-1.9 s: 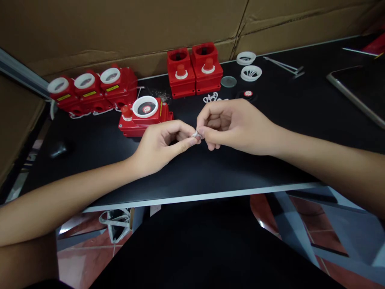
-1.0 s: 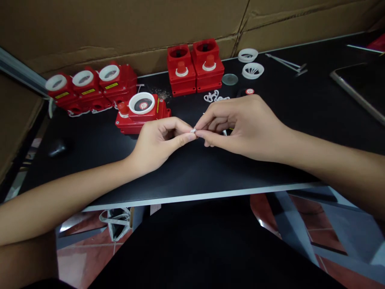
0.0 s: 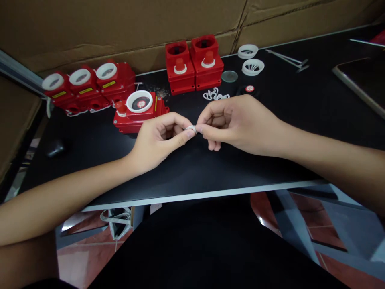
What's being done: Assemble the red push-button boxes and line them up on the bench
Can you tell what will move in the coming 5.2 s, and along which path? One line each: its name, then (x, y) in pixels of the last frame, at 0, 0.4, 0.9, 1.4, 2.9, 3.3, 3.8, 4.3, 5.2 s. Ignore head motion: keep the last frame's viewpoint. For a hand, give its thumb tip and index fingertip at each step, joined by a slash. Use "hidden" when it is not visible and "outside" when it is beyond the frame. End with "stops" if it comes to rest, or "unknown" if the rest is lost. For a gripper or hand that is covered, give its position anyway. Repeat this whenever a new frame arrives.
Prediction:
left hand: (208, 133)/(191, 136) (209, 133)/(190, 136) (208, 129)/(189, 136) (209, 132)/(190, 140) (202, 127)/(193, 133) (204, 129)/(194, 135) stops
right hand: (184, 140)/(200, 137) (193, 137)/(198, 139) (193, 137)/(200, 142) (197, 134)/(201, 138) (188, 138)/(201, 130) (194, 130)/(205, 127) (207, 115)/(214, 110) (190, 128)/(203, 124) (194, 115)/(206, 118)

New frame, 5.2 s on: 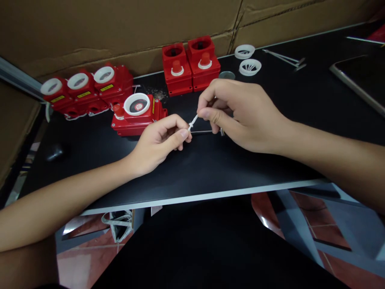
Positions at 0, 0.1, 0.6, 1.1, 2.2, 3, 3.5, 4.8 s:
red push-button box with white ring and yellow label: (138, 116) (138, 116) (138, 116) (138, 116) (138, 116) (152, 129) (145, 109) (135, 94)
white string: (192, 124) (191, 125) (193, 129) (195, 132) (202, 160) (193, 163) (176, 138) (162, 109)
small metal T-shaped hammer: (207, 132) (207, 132) hidden hidden (212, 134) (202, 154) hidden (158, 96)
left hand: (204, 131)/(188, 141) (206, 134)/(188, 144) (207, 141)/(191, 149) (204, 140)/(189, 149) (198, 159)/(195, 151) (133, 126)/(152, 114) (123, 103)/(157, 96) (117, 83)/(143, 72)
right hand: (191, 117)/(203, 119) (192, 121)/(201, 124) (187, 138)/(204, 147) (188, 124)/(210, 143) (201, 133)/(206, 129) (205, 144)/(203, 150) (191, 129)/(187, 132) (170, 61)/(170, 68)

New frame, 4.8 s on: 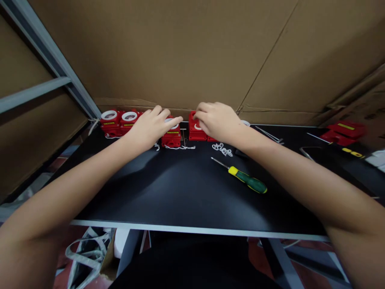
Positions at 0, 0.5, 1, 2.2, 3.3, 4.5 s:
red box cover with round hole and lamp: (197, 124) (196, 124) (198, 123) (195, 125) (191, 128) (193, 195)
red box base with black switch: (197, 136) (196, 137) (196, 139) (193, 137) (191, 141) (188, 205)
left hand: (159, 124)/(177, 120) (175, 147)/(177, 132) (172, 142)/(176, 133) (171, 141)/(177, 134) (170, 142)/(178, 135) (171, 214)/(193, 170)
right hand: (198, 120)/(195, 122) (197, 140)/(194, 124) (199, 134)/(199, 126) (192, 140)/(193, 130) (205, 138)/(187, 133) (209, 199)/(200, 200)

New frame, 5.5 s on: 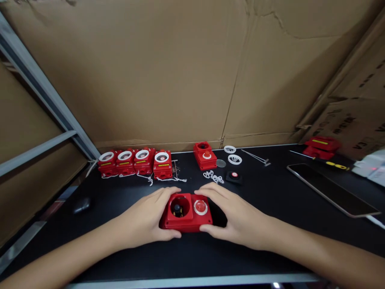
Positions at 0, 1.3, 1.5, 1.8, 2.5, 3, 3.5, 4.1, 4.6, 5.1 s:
red box cover with round hole and lamp: (189, 210) (196, 229) (196, 229) (196, 229) (196, 229) (196, 229) (196, 229) (196, 229) (196, 229) (192, 227)
red box base with black switch: (187, 226) (192, 196) (192, 198) stops
white plastic ring: (235, 159) (235, 159) (235, 159) (236, 159) (256, 172) (293, 256) (238, 227) (230, 200) (222, 179) (202, 220)
bunch of small screws: (235, 160) (235, 160) (235, 160) (235, 160) (256, 172) (298, 262) (239, 229) (232, 203) (226, 200) hidden
left hand: (176, 235)/(180, 192) (180, 221)/(181, 194) (178, 217)/(179, 195) (180, 227)/(179, 208) (183, 261)/(188, 209) (188, 256)/(190, 208) (187, 256)/(190, 209) (186, 256)/(191, 210) (184, 253)/(190, 209) (186, 266)/(188, 204)
right hand: (200, 227)/(194, 198) (231, 167)/(232, 173) (243, 150)/(240, 152) (236, 163)/(234, 156) (250, 177)/(246, 170) (295, 270)/(271, 237) (249, 233)/(238, 231) (228, 212)/(221, 197) (220, 184)/(212, 170) (207, 235)/(196, 209)

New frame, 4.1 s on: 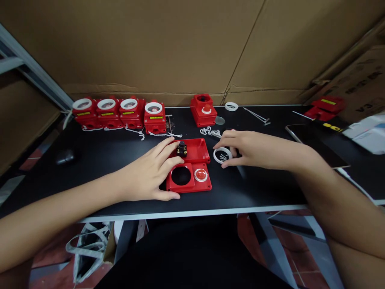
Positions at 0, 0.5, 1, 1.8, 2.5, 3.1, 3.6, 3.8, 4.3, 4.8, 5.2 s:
red box cover with round hole and lamp: (189, 177) (189, 177) (185, 176) (192, 178) (195, 178) stops
white plastic ring: (223, 154) (222, 130) (196, 170) (192, 173) stops
left hand: (177, 199)/(183, 163) (175, 197)/(181, 163) (176, 205)/(180, 158) (182, 193)/(180, 166) (186, 193)/(181, 166) (185, 185)/(184, 171) (186, 185)/(184, 169) (185, 184)/(185, 169) (183, 185)/(184, 170) stops
right hand: (218, 165)/(213, 153) (217, 138)/(209, 124) (198, 182)/(190, 160) (198, 186)/(189, 170) (195, 189)/(189, 168) (194, 194)/(196, 176) (199, 185)/(198, 177) stops

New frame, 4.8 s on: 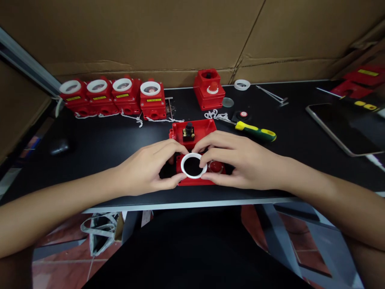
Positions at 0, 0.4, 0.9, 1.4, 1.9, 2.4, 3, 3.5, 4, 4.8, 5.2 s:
left hand: (184, 174)/(186, 160) (183, 173)/(186, 159) (186, 182)/(185, 156) (187, 182)/(183, 159) (185, 183)/(184, 158) (185, 182)/(183, 159) (186, 182)/(185, 158) stops
right hand: (201, 176)/(204, 170) (200, 177)/(204, 169) (202, 179)/(200, 170) (201, 179)/(203, 172) (203, 181)/(203, 173) (200, 182)/(203, 173) (200, 183)/(203, 172) (200, 182)/(203, 172) (202, 181)/(204, 173) (199, 181)/(203, 171) (202, 178)/(193, 163)

